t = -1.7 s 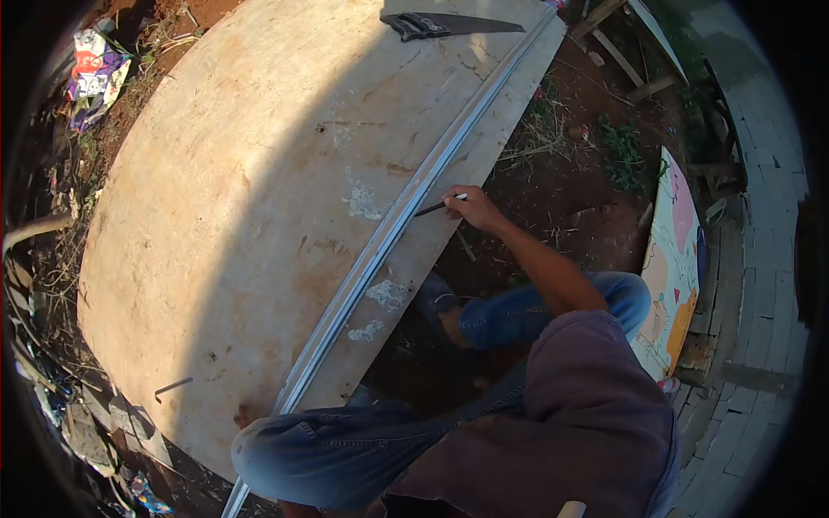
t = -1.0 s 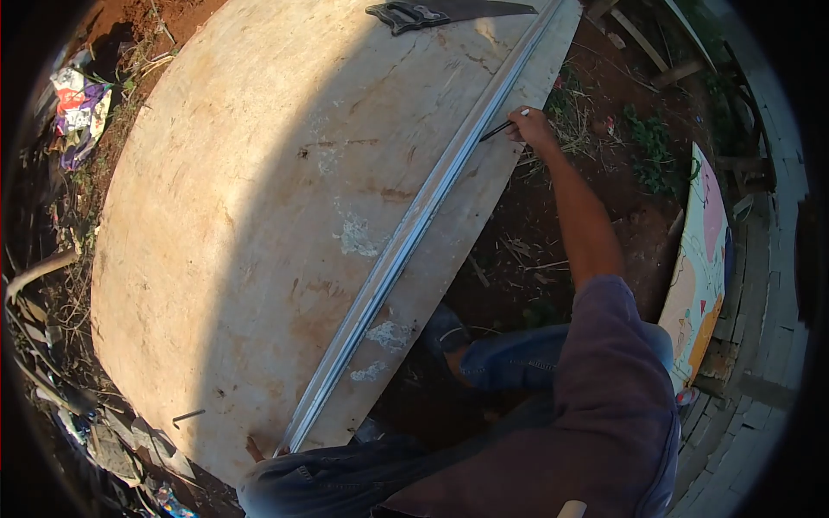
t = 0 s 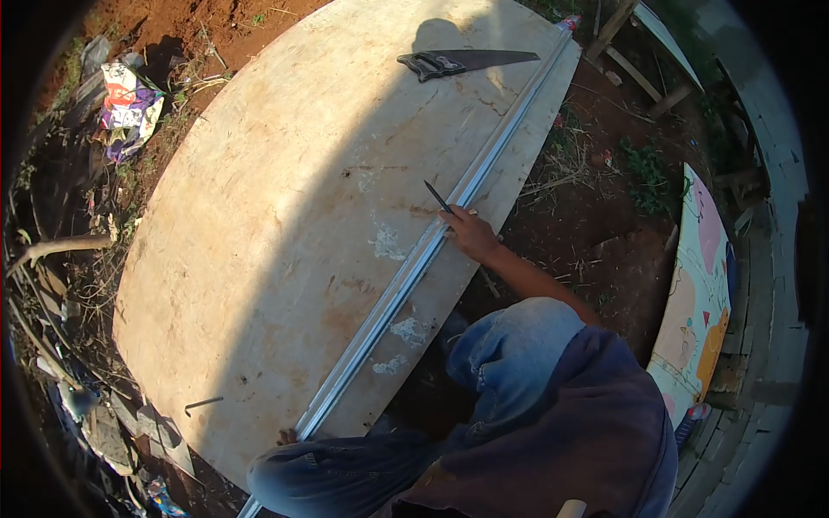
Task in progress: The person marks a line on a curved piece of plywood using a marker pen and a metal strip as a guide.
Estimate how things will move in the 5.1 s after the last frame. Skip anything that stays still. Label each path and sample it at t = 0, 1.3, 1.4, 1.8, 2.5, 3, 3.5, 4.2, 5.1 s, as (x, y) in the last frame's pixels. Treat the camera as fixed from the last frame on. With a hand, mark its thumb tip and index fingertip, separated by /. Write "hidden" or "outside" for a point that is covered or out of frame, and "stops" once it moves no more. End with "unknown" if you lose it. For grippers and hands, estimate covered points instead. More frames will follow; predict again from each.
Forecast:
black marker pen: (440, 199) (406, 189) (408, 194) (408, 191) (468, 161) (459, 95) (244, 291) (302, 364) (305, 360)
long silver metal strip: (404, 281) (387, 266) (388, 270) (387, 268) (321, 363) (321, 363) (321, 363) (310, 383) (317, 383)
left hand: (301, 438)/(281, 424) (282, 431)/(262, 424) (284, 432)/(264, 426) (284, 431)/(264, 424) (247, 436)/(233, 392) outside/(186, 498) (287, 456)/(271, 458) (253, 469)/(248, 497) (255, 472)/(250, 500)
right hand: (450, 236)/(445, 215) (422, 215)/(416, 201) (423, 219)/(417, 205) (424, 217)/(419, 203) (457, 185)/(462, 173) (456, 120)/(456, 106) (278, 310)/(261, 298) (324, 367)/(311, 367) (329, 366)/(317, 365)

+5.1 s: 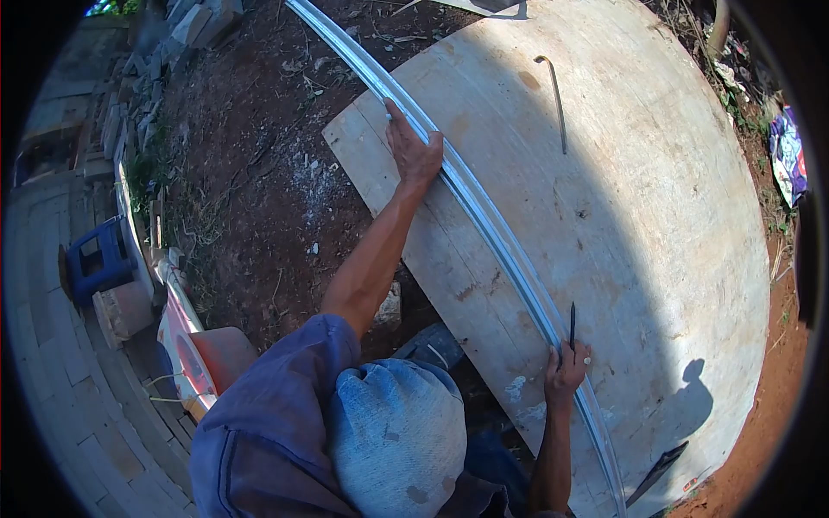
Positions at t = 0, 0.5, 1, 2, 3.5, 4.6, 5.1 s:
black marker pen: (573, 326) (605, 352) (586, 460) (590, 461) stops
long silver metal strip: (508, 254) (535, 326) (558, 368) stops
left hand: (434, 135)/(384, 101) (438, 128)/(393, 105) (429, 120)/(378, 98) (441, 123)/(392, 94) (431, 118)/(382, 95) stops
right hand: (555, 351)/(564, 342) (579, 370)/(595, 367) (604, 439)/(590, 450) stops

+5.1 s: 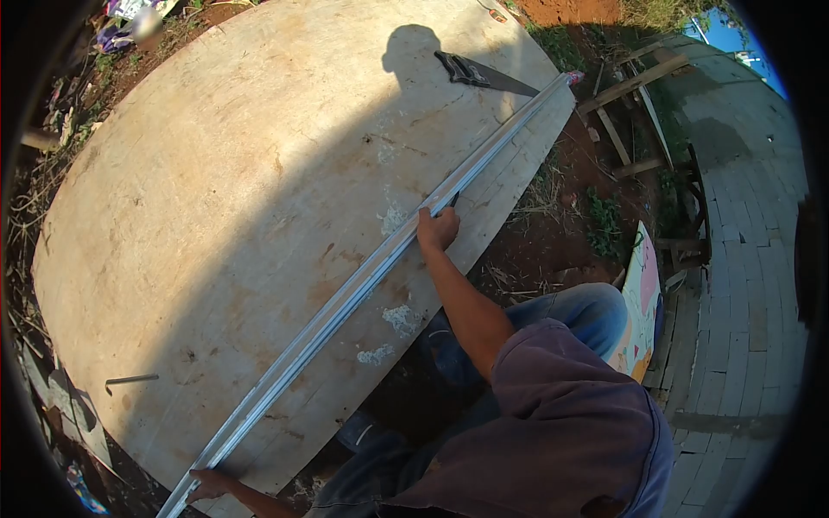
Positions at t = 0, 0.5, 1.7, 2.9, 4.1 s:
long silver metal strip: (368, 276) (367, 276) (256, 400) (319, 328) (346, 302)

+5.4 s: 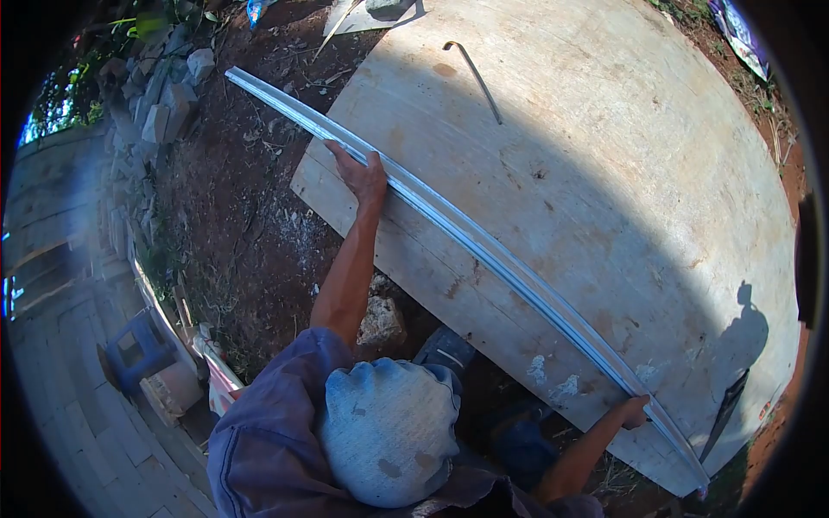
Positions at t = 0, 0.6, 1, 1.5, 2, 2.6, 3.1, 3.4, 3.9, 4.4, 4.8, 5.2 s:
black marker pen: (646, 417) (647, 418) (648, 420) (648, 420) (648, 420) (649, 420) (648, 420) (649, 420) (647, 418) (655, 434) (427, 84) (330, 115)
long silver metal strip: (505, 265) (577, 337) (583, 340) (583, 342) (582, 342) (582, 340) (583, 340) (582, 340) (513, 273) (479, 241) (462, 224) (448, 212)
left hand: (370, 154)/(326, 141) (371, 147)/(333, 141) (367, 142)/(332, 141) (370, 146)/(327, 141) (369, 145)/(323, 141) (368, 146)/(323, 143) (368, 146)/(324, 143) (368, 146)/(324, 144) (378, 155)/(335, 142) (396, 182)/(331, 141) stops
right hand: (648, 394)/(635, 407) (646, 396)/(638, 407) (646, 396)/(638, 407) (646, 398)/(638, 408) (646, 398)/(638, 407) (647, 396)/(639, 407) (646, 397)/(639, 407) (646, 397)/(639, 407) (648, 391)/(636, 402) (663, 391)/(652, 402) (438, 104)/(444, 85) (337, 119)/(338, 110)

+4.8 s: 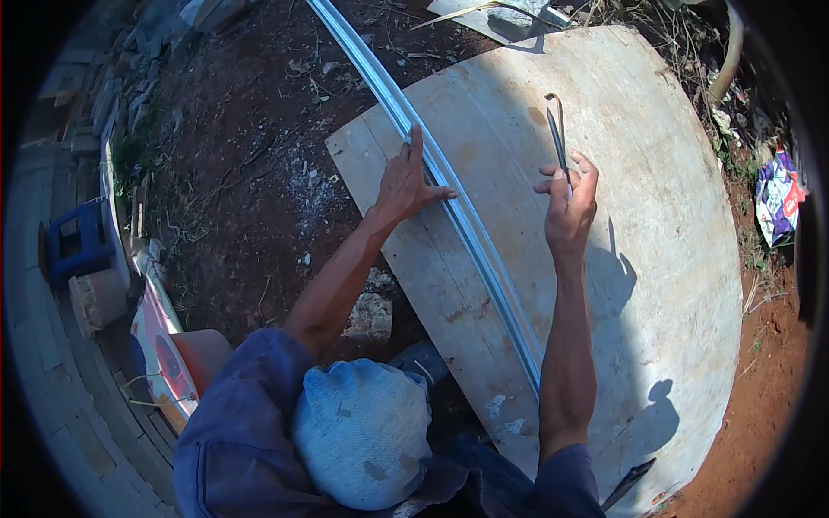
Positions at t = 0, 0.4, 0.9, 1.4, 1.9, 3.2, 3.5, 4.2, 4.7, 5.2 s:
black marker pen: (558, 145) (423, 98) (410, 97) (457, 166) (545, 339) (614, 483) (574, 504) (590, 480) (590, 472) (592, 482)
long silver metal strip: (487, 259) (479, 243) (475, 239) (495, 275) (503, 300) hidden (527, 375) (577, 449) (562, 430) (564, 440)
right hand: (561, 171)/(568, 155) (429, 107)/(432, 98) (415, 104)/(419, 98) (474, 179)/(471, 169) (555, 362)/(554, 356) (607, 493)/(612, 488) (571, 511)/(572, 508) (595, 484)/(591, 482) (594, 473)/(591, 472) (596, 485)/(593, 484)

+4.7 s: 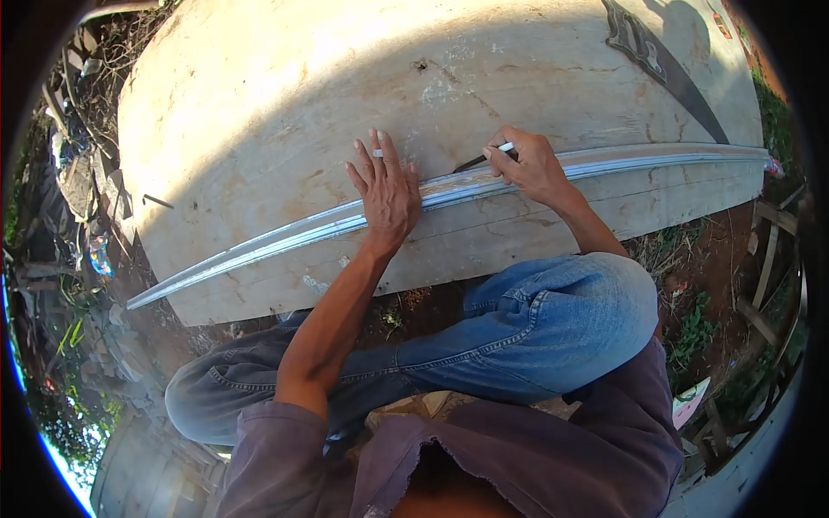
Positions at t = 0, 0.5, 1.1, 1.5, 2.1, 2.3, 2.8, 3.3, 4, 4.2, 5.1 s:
black marker pen: (483, 158) (548, 145) (679, 137) (709, 142) (694, 235) (661, 318) outside hidden hidden hidden (715, 96)
long silver metal strip: (352, 218) (402, 201) (470, 185) (507, 178) (530, 172) (539, 169) (437, 167) (437, 167) (437, 167) (437, 167) (647, 156)
right hand: (487, 150)/(493, 154) (555, 139)/(559, 142) (687, 130)/(688, 137) (717, 138)/(718, 143) (696, 247)/(695, 242) (663, 320)/(662, 312) outside unknown

